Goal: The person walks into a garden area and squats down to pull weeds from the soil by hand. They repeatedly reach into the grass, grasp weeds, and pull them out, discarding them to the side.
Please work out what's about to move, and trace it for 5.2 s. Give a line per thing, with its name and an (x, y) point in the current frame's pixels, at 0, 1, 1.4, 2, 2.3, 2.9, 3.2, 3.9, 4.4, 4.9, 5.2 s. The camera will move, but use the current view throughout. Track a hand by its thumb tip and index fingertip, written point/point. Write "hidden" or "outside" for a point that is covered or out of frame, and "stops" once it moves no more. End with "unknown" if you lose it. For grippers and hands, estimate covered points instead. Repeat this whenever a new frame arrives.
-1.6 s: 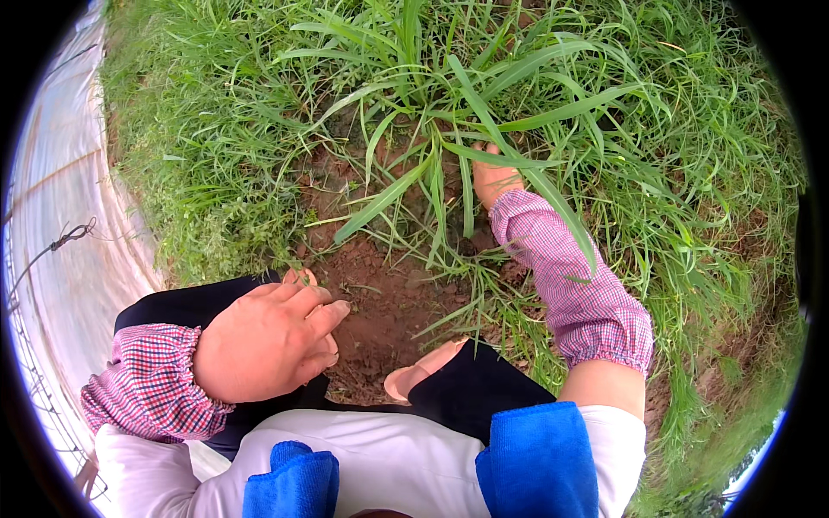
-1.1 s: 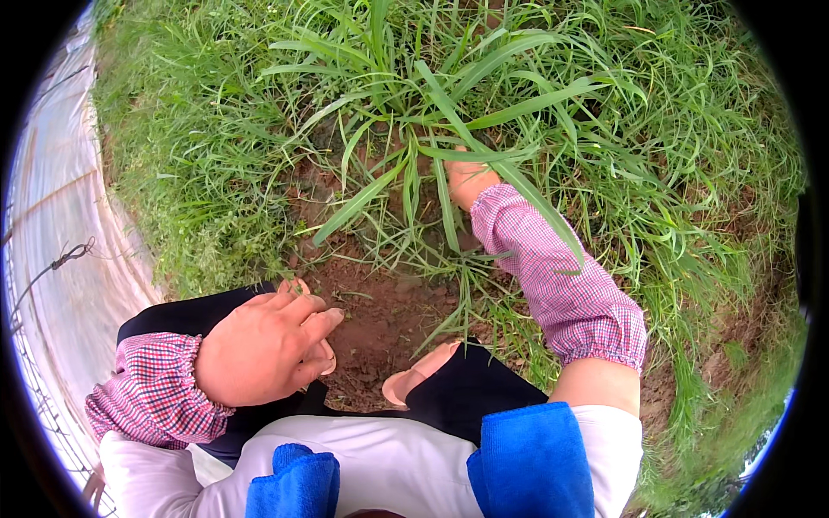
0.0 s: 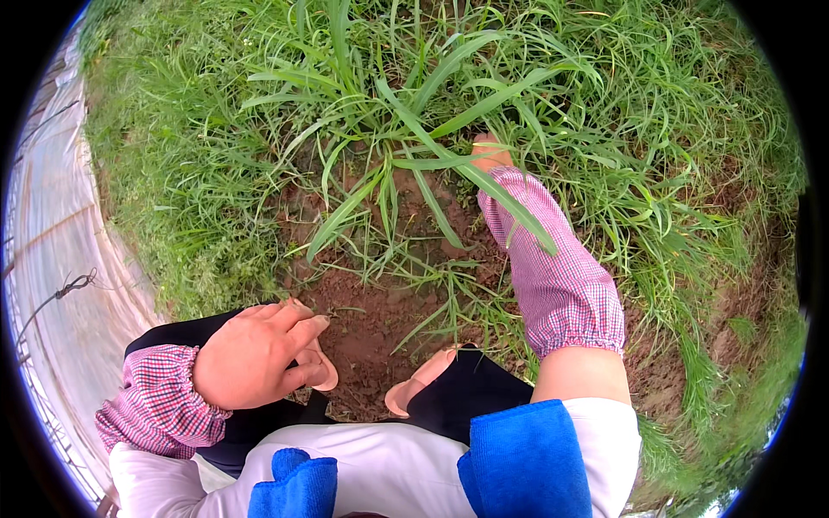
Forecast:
small bunch of leafy weeds: hidden (754, 118) (759, 238) (751, 200) (649, 129) (704, 168) (781, 240) hidden hidden hidden hidden
large long-bladed grass weed: (389, 158) (389, 158) (389, 158) (389, 158) (389, 158) (389, 158) (389, 158) (389, 158) (412, 168) (414, 138) (405, 169)
left hand: (318, 373)/(318, 325) (341, 367)/(355, 322) (341, 359)/(359, 314) (337, 350)/(352, 304) (308, 358)/(313, 315) (318, 354)/(321, 309) (319, 347)/(324, 303) (354, 390)/(372, 350) (319, 399)/(335, 356) (336, 407)/(343, 365) (324, 414)/(332, 371)
right hand: (480, 139)/(484, 141) (740, 130)/(728, 146) (753, 258)/(747, 243) (747, 197)/(738, 188) (625, 139)/(625, 141) (691, 173)/(691, 162) (790, 264)/(791, 237) unknown

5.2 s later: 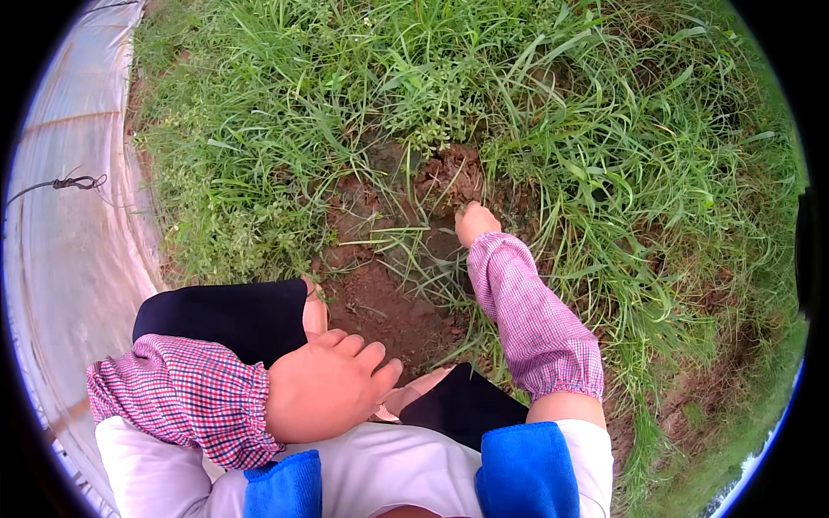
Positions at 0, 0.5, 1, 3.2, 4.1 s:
large long-bladed grass weed: (464, 199) (483, 203) (465, 177) (486, 184) (497, 133)
left hand: (371, 406)/(390, 368) (385, 397)/(407, 357) (375, 394)/(395, 357) (378, 388)/(397, 347) (372, 393)/(385, 352)
right hand: (460, 210)/(472, 212) (489, 208)/(497, 199) (475, 192)/(484, 187) (503, 200)/(503, 185) (497, 148)/(509, 142)

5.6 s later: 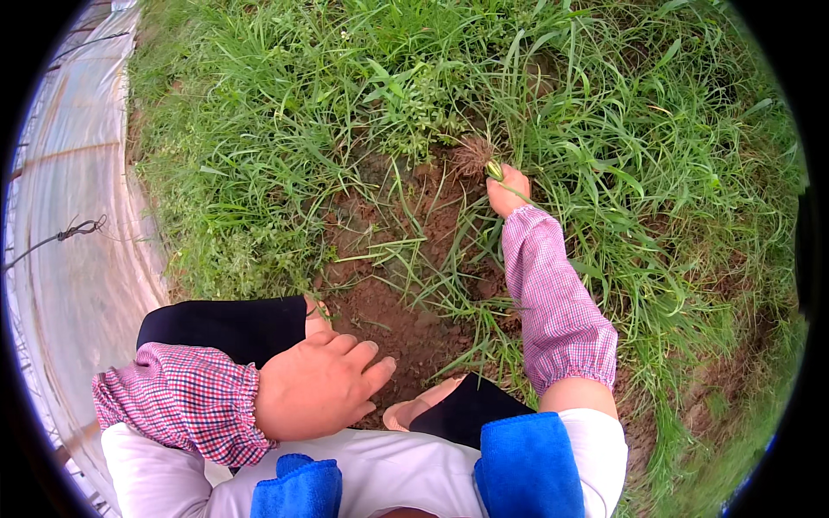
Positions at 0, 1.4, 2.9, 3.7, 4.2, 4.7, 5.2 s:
large long-bladed grass weed: (488, 166) (465, 128) hidden hidden hidden hidden hidden
left hand: (368, 401)/(382, 369) (340, 392)/(345, 348) (397, 401)/(419, 361) (375, 398)/(387, 358) (368, 402)/(380, 359) (377, 395)/(390, 351) (375, 395)/(389, 353)
right hand: (492, 178)/(495, 175) (461, 140)/(473, 138) unknown

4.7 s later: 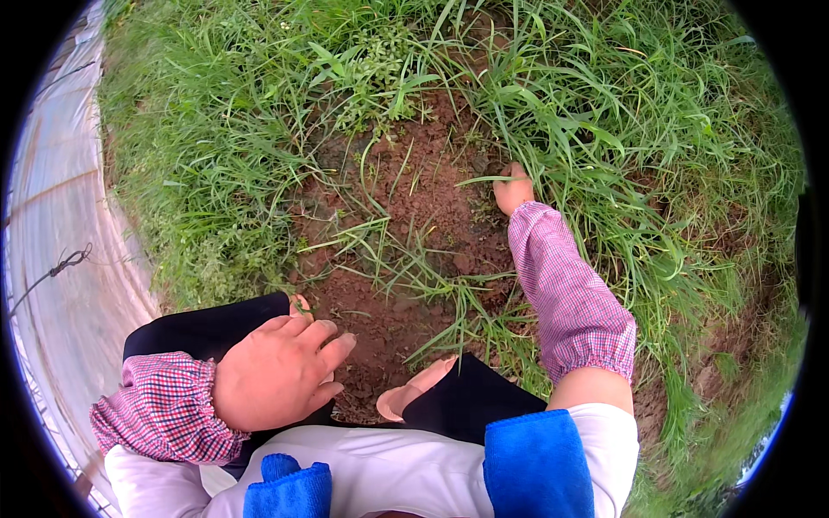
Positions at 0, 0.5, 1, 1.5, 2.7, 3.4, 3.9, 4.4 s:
left hand: (338, 390)/(346, 343) (335, 390)/(346, 345) (328, 385)/(337, 347) (336, 386)/(346, 345) (328, 382)/(343, 335) (331, 376)/(337, 331) (318, 377)/(325, 330) (316, 372)/(325, 325)
right hand: (495, 179)/(507, 168) (515, 151)/(518, 158) (520, 157)/(523, 163) (433, 223)/(444, 233) (550, 171)/(563, 163) (571, 142)/(577, 134) (523, 114)/(532, 111) (527, 140)/(529, 129)

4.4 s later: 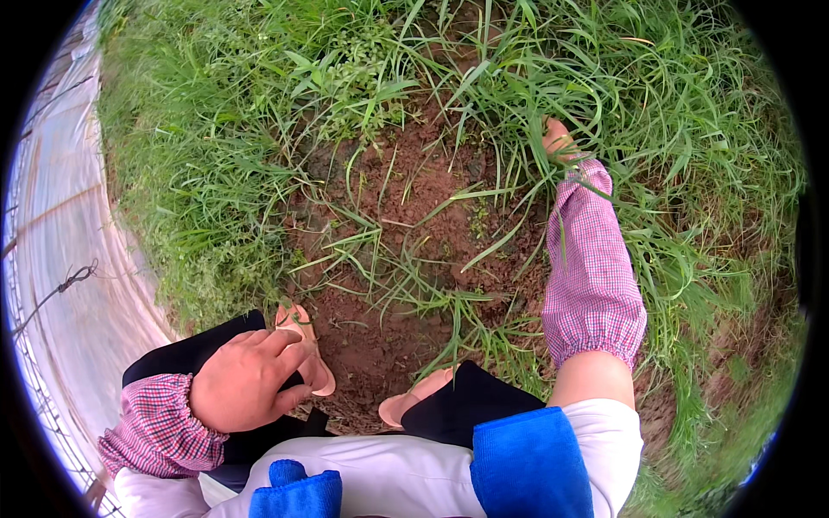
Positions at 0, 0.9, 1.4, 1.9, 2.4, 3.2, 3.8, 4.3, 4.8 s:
grass tuft with muddy roots: hidden hidden hidden hidden hidden hidden hidden (614, 91) (657, 175)
left hand: (301, 395)/(309, 349) (291, 396)/(292, 350) (288, 397)/(288, 353) (286, 401)/(288, 359) (299, 398)/(305, 352) unknown
right hand: (529, 138)/(531, 125) (489, 105)/(489, 99) (492, 76)/(492, 67) (490, 74)/(491, 77) (527, 117)/(532, 110) (597, 136)/(604, 139) (548, 98)/(553, 89) (610, 105)/(615, 105) (651, 194)/(646, 193)

